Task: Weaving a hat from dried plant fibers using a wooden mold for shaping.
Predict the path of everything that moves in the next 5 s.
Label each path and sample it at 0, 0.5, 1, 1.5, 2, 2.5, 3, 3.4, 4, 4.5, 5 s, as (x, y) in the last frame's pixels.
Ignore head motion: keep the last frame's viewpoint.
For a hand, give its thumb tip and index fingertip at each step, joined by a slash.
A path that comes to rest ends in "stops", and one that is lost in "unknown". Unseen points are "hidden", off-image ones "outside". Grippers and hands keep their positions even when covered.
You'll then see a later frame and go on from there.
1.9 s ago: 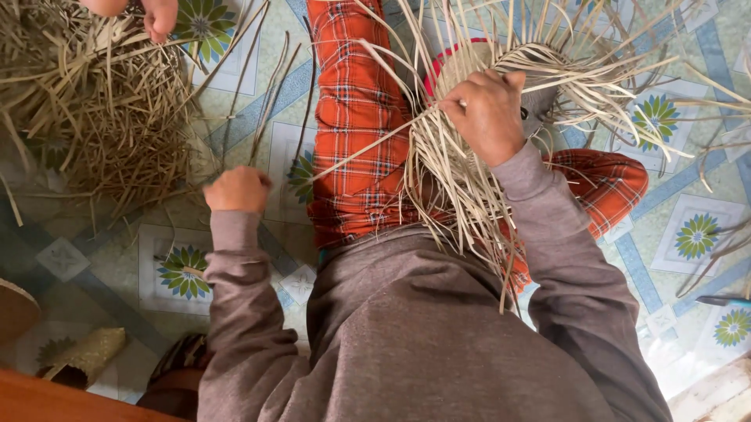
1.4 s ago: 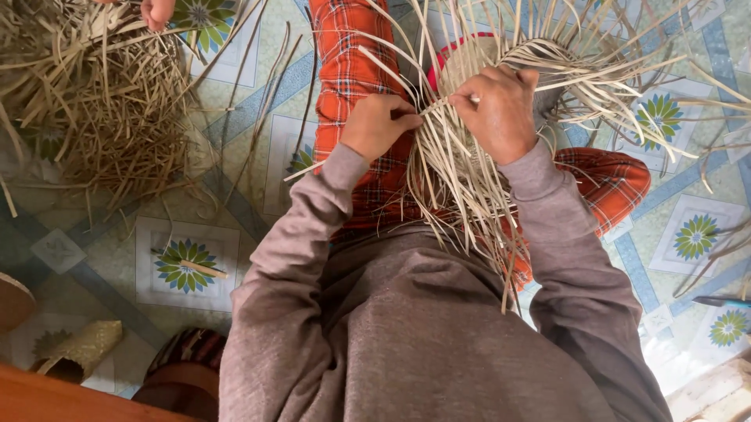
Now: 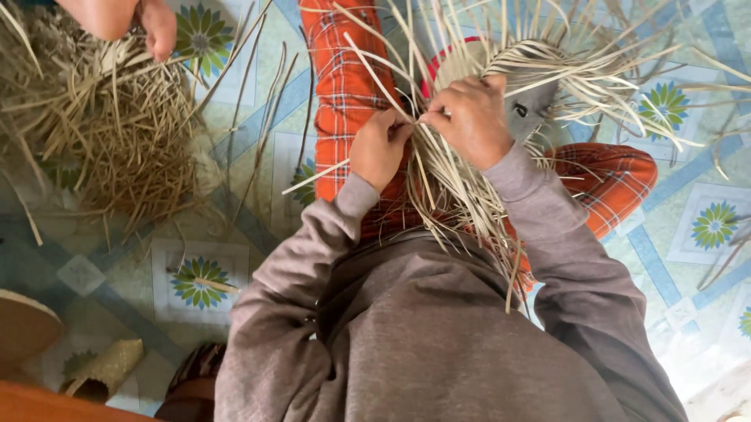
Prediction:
partly woven fiber hat on its mold: (490, 108) (509, 114) (491, 114) (493, 108) (489, 100) (484, 93) (477, 93) (483, 90) stops
left hand: (407, 131)/(406, 126) (412, 129)/(406, 126) (404, 126)/(399, 129) (404, 121)/(399, 126) (403, 119)/(400, 124) (404, 117)/(401, 121) (402, 118)/(400, 123) (402, 117)/(400, 109) (406, 115)/(403, 116) (403, 110)/(410, 111) (407, 109)/(408, 123)
right hand: (424, 113)/(433, 117) outside unknown

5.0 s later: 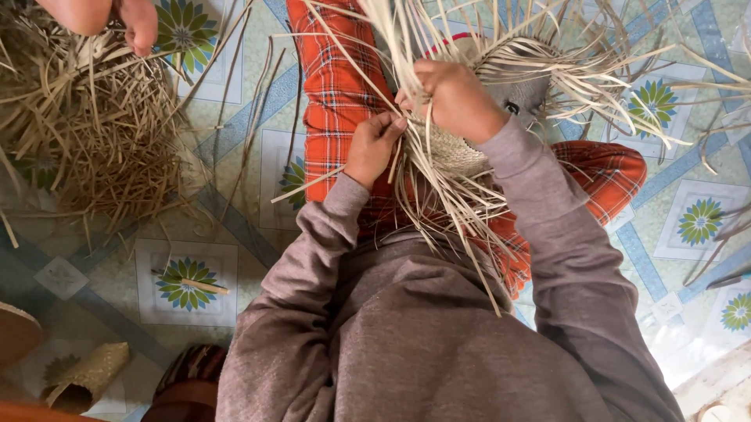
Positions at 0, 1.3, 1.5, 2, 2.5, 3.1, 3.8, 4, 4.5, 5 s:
left hand: (403, 122)/(404, 136) (408, 124)/(403, 128) (401, 123)/(405, 126) (405, 120)/(405, 130) (420, 129)/(404, 137) (417, 130)/(406, 142) (407, 120)/(409, 117) (409, 115)/(411, 121) (408, 116)/(405, 109) (417, 117)/(413, 111)
right hand: (412, 96)/(414, 100) (405, 93)/(430, 89) (415, 105)/(440, 93) (413, 93)/(410, 93) (408, 102)/(440, 104) (405, 96)/(422, 83) (417, 105)/(426, 99) (439, 117)/(422, 121) (411, 109)/(440, 101) (414, 102)/(424, 90)

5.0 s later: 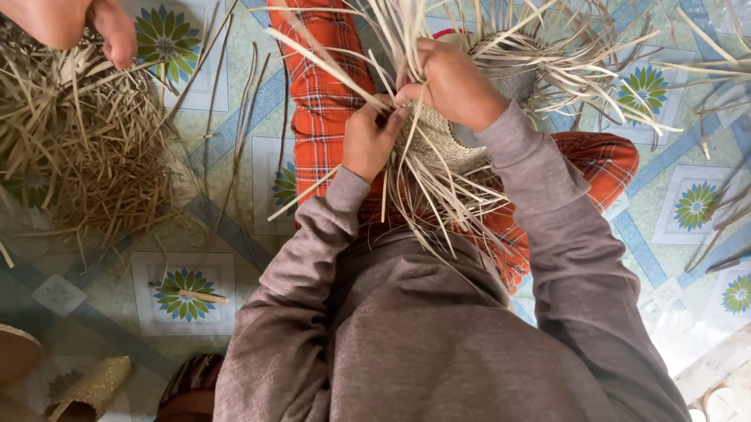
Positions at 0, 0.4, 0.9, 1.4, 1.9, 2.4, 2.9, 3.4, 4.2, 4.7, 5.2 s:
partly woven fiber hat on its mold: (469, 98) (466, 99) (466, 96) (466, 99) (467, 101) (465, 107) (466, 105) (475, 111) (464, 112) stops
left hand: (403, 113)/(399, 107) (397, 112)/(394, 107) (400, 112)/(399, 101) (396, 114)/(399, 100) (410, 104)/(408, 92) (405, 116)/(408, 113) (417, 112)/(408, 108) (422, 105)/(419, 97) (422, 102)/(413, 111) (425, 111)/(417, 113) (425, 114)/(421, 109)
right hand: (399, 98)/(408, 85) (406, 102)/(416, 91) (418, 110)/(415, 106) (411, 103)/(424, 103) (413, 83)/(421, 76) (418, 82)/(414, 87) (427, 107)/(432, 110) (424, 101)/(445, 100) (438, 97)/(441, 103) (428, 89)/(442, 85) (433, 78)/(441, 76)

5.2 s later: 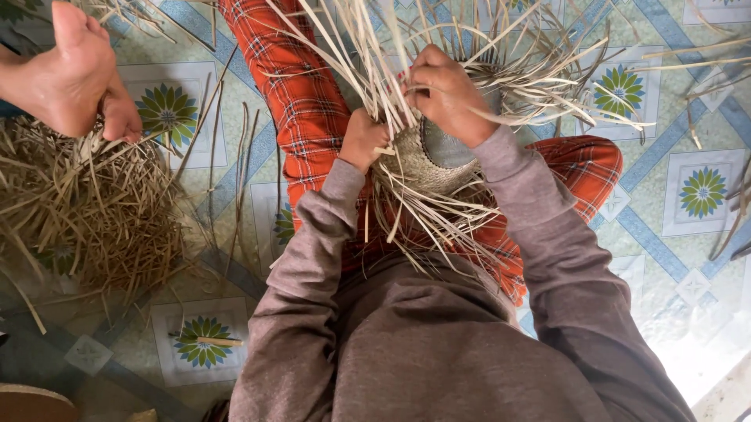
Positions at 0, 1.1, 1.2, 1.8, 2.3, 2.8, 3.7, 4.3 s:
partly woven fiber hat on its mold: (444, 124) (443, 127) (443, 124) (450, 119) (460, 121) (471, 115) (466, 128) (471, 122)
left hand: (404, 128)/(400, 124) (404, 116)/(384, 125) (415, 112)/(389, 123) (390, 107)/(385, 116) (431, 108)/(377, 75) (279, 73)/(286, 49) (426, 112)/(413, 123) (445, 104)/(412, 126)
right hand: (405, 94)/(411, 92) (408, 116)/(408, 124) (410, 144)/(394, 150) (425, 158)/(417, 159) (408, 200)/(403, 198) (473, 201)/(466, 194) (455, 102)/(460, 116) (442, 140)/(445, 152)

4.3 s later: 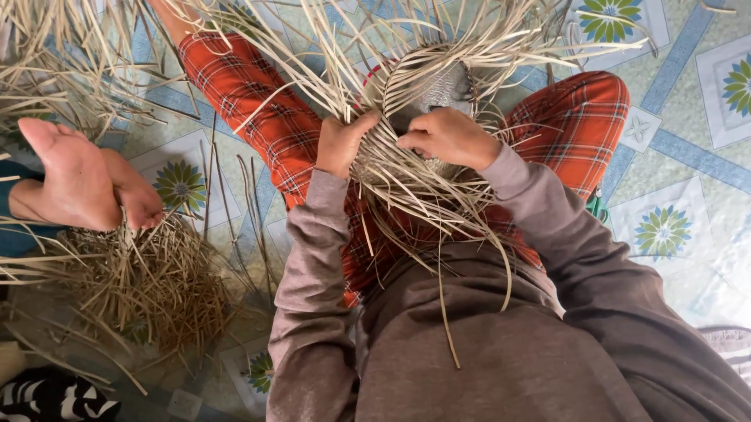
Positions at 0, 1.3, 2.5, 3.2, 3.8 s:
partly woven fiber hat on its mold: (420, 115) (462, 109) (581, 141) (593, 167) (620, 152)
left hand: (389, 109)/(366, 139) (354, 100)/(337, 95) (549, 211)/(573, 187) (551, 204)/(547, 203) (556, 201)/(556, 196)
right hand: (402, 140)/(413, 149) (546, 202)/(538, 206) (599, 225)/(594, 220) outside/(742, 201) (585, 205)/(578, 202)

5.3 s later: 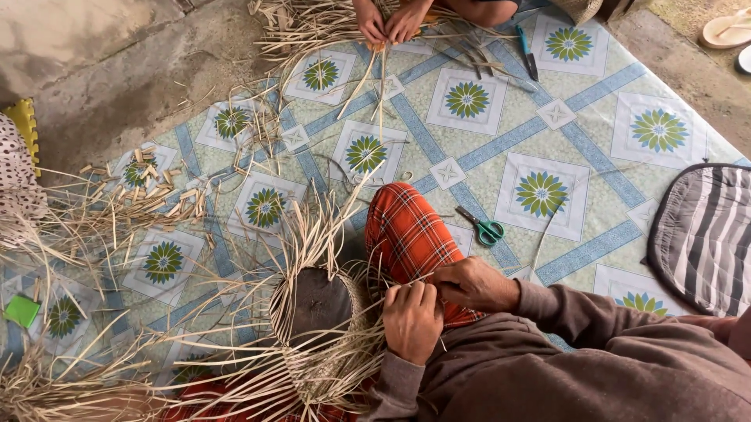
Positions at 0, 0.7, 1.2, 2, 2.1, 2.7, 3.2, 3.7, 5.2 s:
partly woven fiber hat on its mold: (317, 319) (317, 319) (317, 319) (322, 317) (326, 310) (323, 299) (319, 310) (324, 314) (330, 313)
left hand: (435, 296)/(429, 296) (444, 289)/(452, 278) (452, 310)/(452, 287) (307, 387)/(311, 415) (304, 354)/(310, 358) (293, 325)/(294, 324) (280, 337)/(281, 335) (218, 393)/(221, 394) (346, 363)/(352, 357)
right hand: (442, 292)/(439, 289) (443, 271)/(445, 272) (444, 246)/(442, 239) (328, 325)/(338, 312) (329, 326)/(338, 316) (343, 311)/(345, 309) (431, 272)/(441, 271) (474, 250)/(477, 246) (461, 213)/(424, 209)

